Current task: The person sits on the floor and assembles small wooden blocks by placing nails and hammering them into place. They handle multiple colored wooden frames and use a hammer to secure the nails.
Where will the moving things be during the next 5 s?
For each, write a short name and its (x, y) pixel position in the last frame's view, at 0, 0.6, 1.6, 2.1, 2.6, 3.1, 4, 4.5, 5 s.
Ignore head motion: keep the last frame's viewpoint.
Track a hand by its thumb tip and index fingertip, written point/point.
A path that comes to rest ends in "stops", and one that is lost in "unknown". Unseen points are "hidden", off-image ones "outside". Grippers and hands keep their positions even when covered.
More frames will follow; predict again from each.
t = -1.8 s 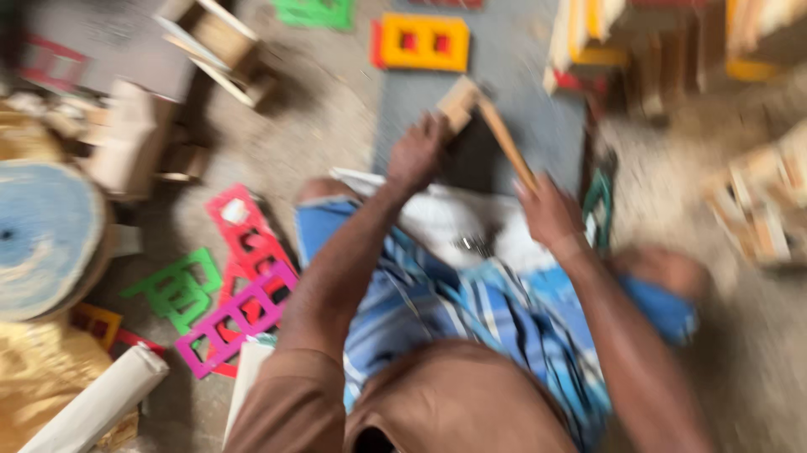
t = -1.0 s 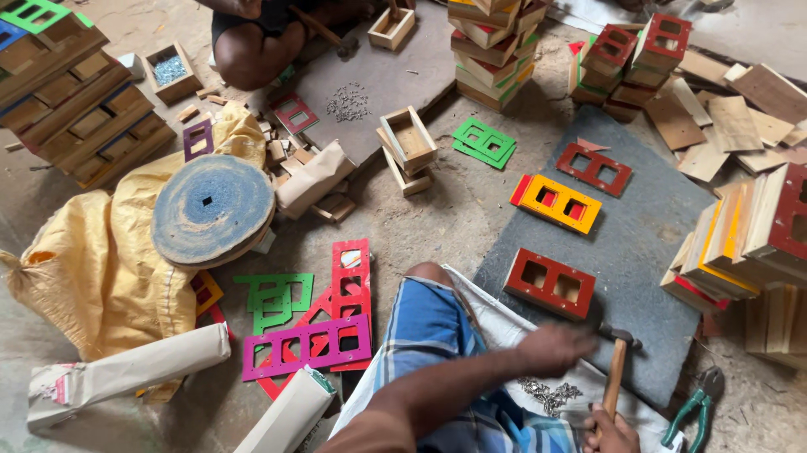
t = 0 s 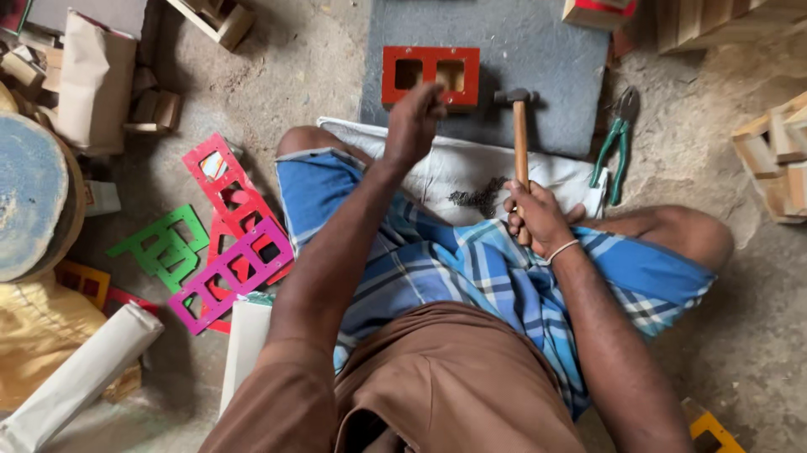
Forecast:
hammer with wooden handle: (521, 151) (504, 124) (533, 145) (510, 155) (519, 142) (514, 150) (517, 162) (502, 135) (452, 121)
wooden box with dark red faceplate: (430, 78) (420, 69) (422, 67) (411, 61) (411, 61) (411, 61) (411, 61) (404, 51) (405, 52)
left hand: (435, 107)/(439, 92) (446, 100)/(437, 66) (423, 108)/(429, 51) (483, 193)/(488, 188) (466, 147)/(475, 139) (407, 113)/(412, 94) (387, 95)/(385, 64) (403, 92)/(396, 63) (401, 88)/(392, 60)
right hand: (510, 178)/(502, 184) (502, 180)/(511, 181) (513, 184)/(527, 186) (512, 194)/(508, 210) (510, 182)/(503, 191) (505, 184)/(497, 194) (508, 192)/(499, 199) (497, 182)/(494, 195) (466, 162)/(483, 161)

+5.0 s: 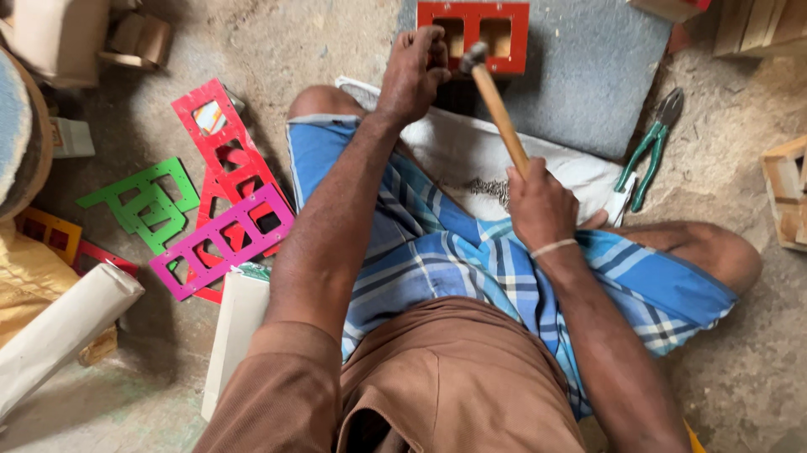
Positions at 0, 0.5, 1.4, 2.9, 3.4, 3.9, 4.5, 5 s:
hammer with wooden handle: (501, 120) (524, 83) (507, 105) (580, 232) stops
wooden box with dark red faceplate: (473, 38) (485, 27) (483, 47) hidden hidden outside outside hidden
bunch of open wooden boxes: hidden hidden hidden outside outside outside outside (496, 93)
left hand: (447, 72)/(445, 38) (431, 46)/(418, 43) (426, 55)/(407, 51) (496, 222)/(508, 172) (493, 223)/(507, 171) (480, 237)/(493, 187) (477, 238)/(486, 197) (497, 254)/(507, 222)
right hand: (511, 169)/(528, 170) (536, 159)/(550, 156) (523, 172)/(544, 164) outside unknown

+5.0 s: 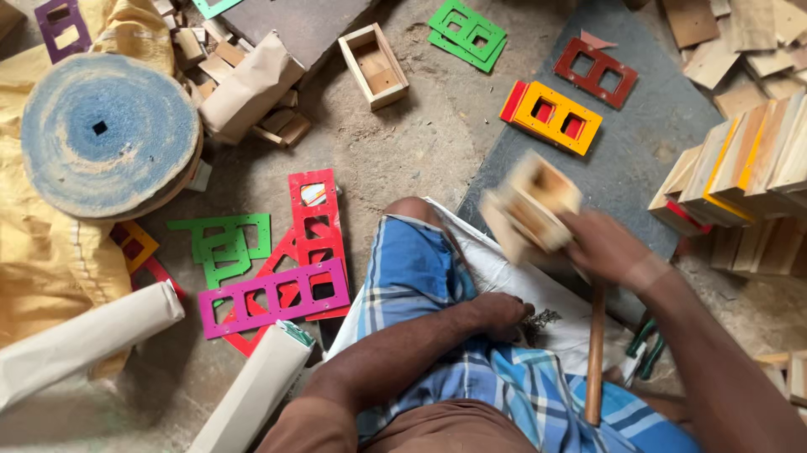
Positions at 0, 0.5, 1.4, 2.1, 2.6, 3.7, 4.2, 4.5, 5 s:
hammer with wooden handle: (596, 342) (596, 342) (596, 342) (599, 306) (602, 298) stops
bunch of open wooden boxes: (532, 208) (340, 78) stops
open wooden box: hidden hidden (742, 312) (556, 187) (536, 187) (530, 190) (529, 191) (533, 192) (526, 178)
yellow two-window faceplate: (557, 118) (557, 118) (557, 118) (557, 118) (557, 118) (564, 100) (538, 184) (539, 185) (532, 171)
left hand: (513, 340)/(525, 314) (509, 315)/(523, 294) (544, 284)/(534, 261) (540, 193)/(540, 162) (557, 212)/(551, 160) (532, 121)/(531, 120) (502, 198)/(510, 171) (500, 198)/(504, 179) (493, 190)/(496, 163)
right hand: (571, 247)/(554, 216) (501, 220)/(503, 199) (746, 340)/(754, 343) (580, 310)/(578, 305) (590, 301)/(584, 300) (576, 306)/(578, 301) (556, 221)/(569, 205) (562, 221)/(567, 213) (553, 225)/(577, 199)

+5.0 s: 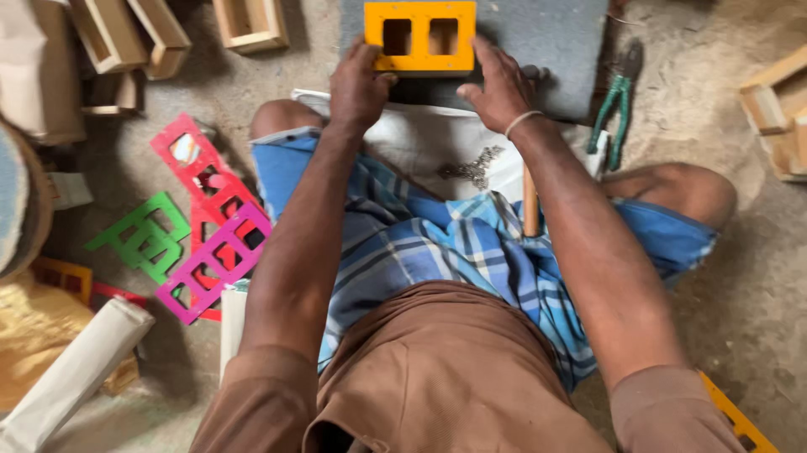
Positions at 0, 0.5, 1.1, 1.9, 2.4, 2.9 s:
hammer with wooden handle: (531, 157) (562, 177) (527, 154) (548, 148) (544, 141) (764, 267)
open wooden box: (420, 45) (437, 83) (437, 83) (437, 83) (437, 82) (443, 85)
yellow two-window faceplate: (420, 35) (436, 73) (436, 73) (436, 73) (437, 74) (444, 78)
left hand: (391, 80)/(376, 46) (517, 201)/(522, 192) (486, 220)/(487, 202) (469, 100)/(469, 75) (469, 109)/(464, 79) (462, 120)/(461, 66)
right hand: (468, 91)/(481, 45) (550, 202)/(555, 189) (517, 181)/(520, 176) (541, 178)/(529, 176) (537, 201)/(548, 196) (587, 225)/(586, 235)

